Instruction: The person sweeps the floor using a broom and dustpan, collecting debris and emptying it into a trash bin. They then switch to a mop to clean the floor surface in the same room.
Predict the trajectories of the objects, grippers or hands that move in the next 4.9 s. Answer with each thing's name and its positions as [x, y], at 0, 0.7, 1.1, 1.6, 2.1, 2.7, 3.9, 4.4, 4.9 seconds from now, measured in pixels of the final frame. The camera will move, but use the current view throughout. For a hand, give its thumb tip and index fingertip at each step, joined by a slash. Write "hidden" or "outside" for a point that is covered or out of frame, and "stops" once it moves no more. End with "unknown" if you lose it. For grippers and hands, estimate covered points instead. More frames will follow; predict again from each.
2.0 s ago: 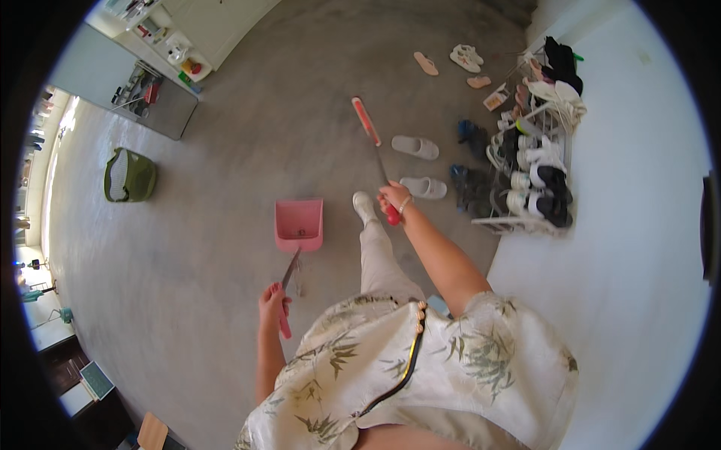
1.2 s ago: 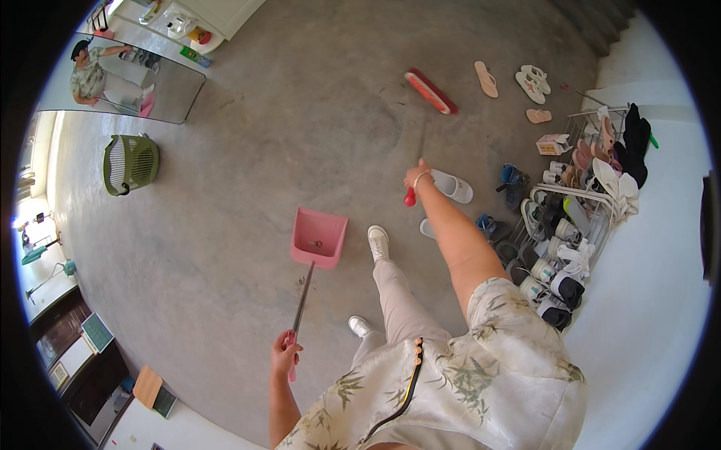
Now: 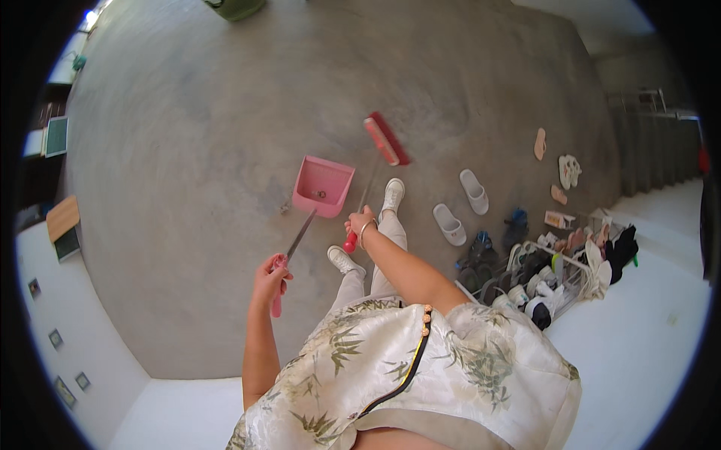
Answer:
red broom with metal handle: [384, 139] [393, 43] [311, 55] [324, 176] [417, 131] [300, 204] [365, 193] [261, 205] [332, 246]
pink long-handled dustpan: [322, 187] [253, 172] [242, 187] [243, 222] [259, 226] [237, 254] [226, 245] [210, 229] [216, 236]
left hand: [285, 271]/[285, 256] [265, 273]/[262, 267] [256, 283]/[254, 280] [250, 298]/[249, 292] [251, 304]/[249, 298] [229, 310]/[230, 301] [207, 302]/[207, 291] [182, 270]/[186, 263] [177, 279]/[180, 269]
right hand: [351, 213]/[355, 212] [394, 80]/[394, 79] [345, 118]/[347, 115] [404, 244]/[401, 224] [423, 196]/[423, 191] [325, 272]/[332, 258] [347, 243]/[350, 235] [266, 282]/[279, 270] [294, 270]/[296, 269]

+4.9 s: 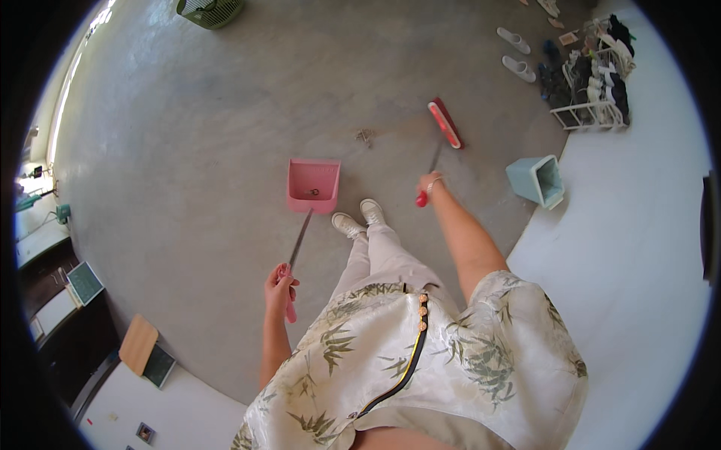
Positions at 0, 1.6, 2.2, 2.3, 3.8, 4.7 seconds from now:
red broom with metal handle: [445, 124] [350, 102] [347, 92] [339, 98] [355, 101] [263, 118]
pink long-handled dustpan: [313, 186] [276, 184] [285, 155] [285, 154] [250, 175] [174, 207]
left hand: [287, 279]/[285, 266] [246, 239]/[248, 231] [243, 224]/[244, 217] [243, 223]/[245, 216] [208, 241]/[212, 234] [157, 270]/[159, 262]
right hand: [422, 181]/[424, 179] [345, 175]/[347, 172] [336, 201]/[348, 186] [337, 207]/[347, 191] [344, 183]/[352, 172] [257, 194]/[271, 182]

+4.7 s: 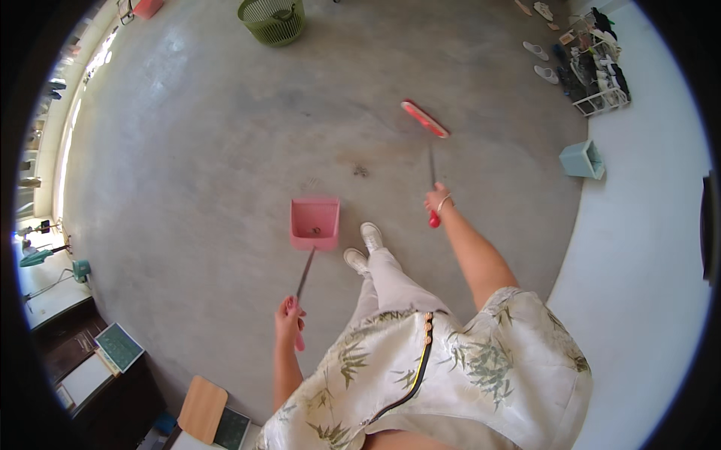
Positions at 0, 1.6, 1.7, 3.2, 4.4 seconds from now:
red broom with metal handle: [425, 119] [375, 144] [406, 130] [361, 163] [380, 138]
pink long-handled dustpan: [314, 224] [317, 210] [319, 212] [318, 210] [320, 202]
left hand: [298, 310]/[295, 299] [275, 292]/[276, 286] [275, 290]/[276, 285] [290, 268]/[291, 258] [289, 248]/[290, 242]
right hand: [428, 195]/[434, 184] [424, 257]/[428, 240] [423, 243]/[429, 228] [341, 220]/[343, 215] [406, 232]/[410, 220]

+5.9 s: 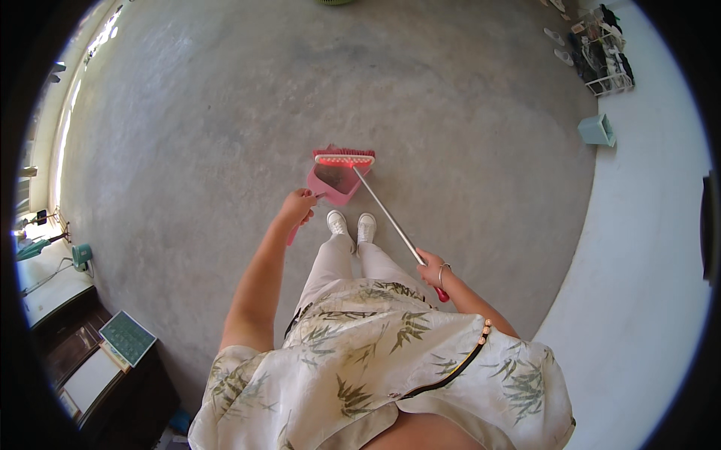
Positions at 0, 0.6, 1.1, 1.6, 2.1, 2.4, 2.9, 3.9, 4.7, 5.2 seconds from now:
red broom with metal handle: [344, 159] [342, 152] [349, 181] [352, 194] [378, 216] [375, 221] [343, 202] [352, 199] [435, 205] [428, 193]
pink long-handled dustpan: [336, 181] [336, 165] [343, 170] [348, 162] [348, 191] [338, 218] [354, 195] [349, 187] [309, 186] [295, 214]
left hand: [314, 201]/[314, 201] [316, 225]/[317, 217] [318, 236]/[320, 224] [321, 246]/[320, 231] [305, 249]/[307, 237] [297, 263]/[299, 252] [315, 265]/[315, 251] [313, 267]/[313, 253] [278, 255]/[277, 250] [266, 277]/[267, 270]
right hand: [420, 267]/[418, 249] [415, 258]/[412, 245] [420, 310]/[420, 293] [411, 320]/[411, 303] [451, 336]/[452, 317] [461, 327]/[460, 309] [436, 307]/[430, 295] [434, 312]/[429, 304] [461, 305]/[465, 292] [404, 224]/[403, 227]

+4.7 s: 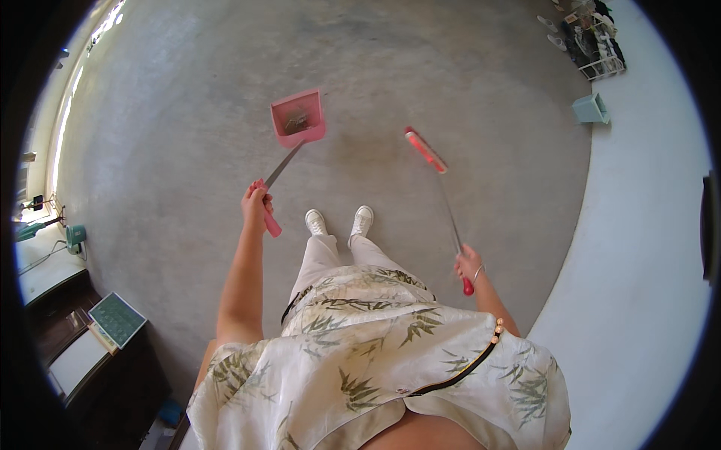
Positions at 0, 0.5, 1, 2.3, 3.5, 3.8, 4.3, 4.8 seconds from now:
red broom with metal handle: [426, 151] [419, 140] [299, 83] [323, 65] [298, 135] [308, 96] [299, 102] [263, 77]
pink long-handled dustpan: [299, 119] [284, 152] [261, 153] [276, 125] [275, 147] [271, 144] [215, 120] [147, 98]
left hand: [263, 189]/[263, 185] [250, 216]/[252, 210] [242, 216]/[243, 207] [252, 175]/[255, 170] [254, 193]/[257, 188] [250, 191]/[253, 190] [195, 166]/[196, 166] [137, 149]/[138, 145]
right hand: [458, 255]/[463, 244] [395, 171]/[394, 173] [303, 144]/[304, 140] [354, 136]/[356, 129] [395, 198]/[392, 183] [360, 173]/[365, 162] [318, 154]/[318, 159] [263, 95]/[263, 97]

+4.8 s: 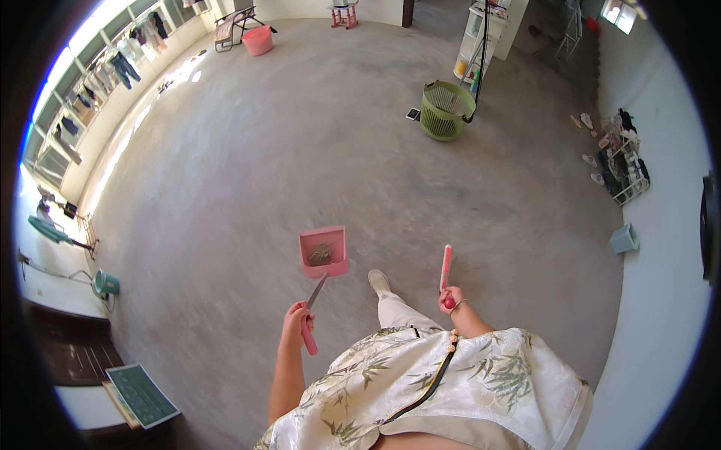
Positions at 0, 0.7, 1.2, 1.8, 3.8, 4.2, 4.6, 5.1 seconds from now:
red broom with metal handle: [446, 268] [420, 191] [419, 166] [395, 87] [423, 27] [411, 33] [396, 21] [394, 18]
pink long-handled dustpan: [323, 252] [301, 142] [314, 72] [342, 47] [394, 24] [396, 23] [391, 22] [389, 17]
left hand: [307, 311]/[306, 305] [270, 175]/[270, 173] [291, 93]/[292, 93] [309, 52]/[310, 54] [380, 22]/[380, 25] stops
right hand: [445, 286]/[446, 288] [397, 195]/[398, 196] [406, 172]/[405, 173] [380, 86]/[381, 88] [416, 33]/[417, 33] [406, 38]/[407, 40] [411, 24]/[410, 28] [413, 20]/[413, 25]

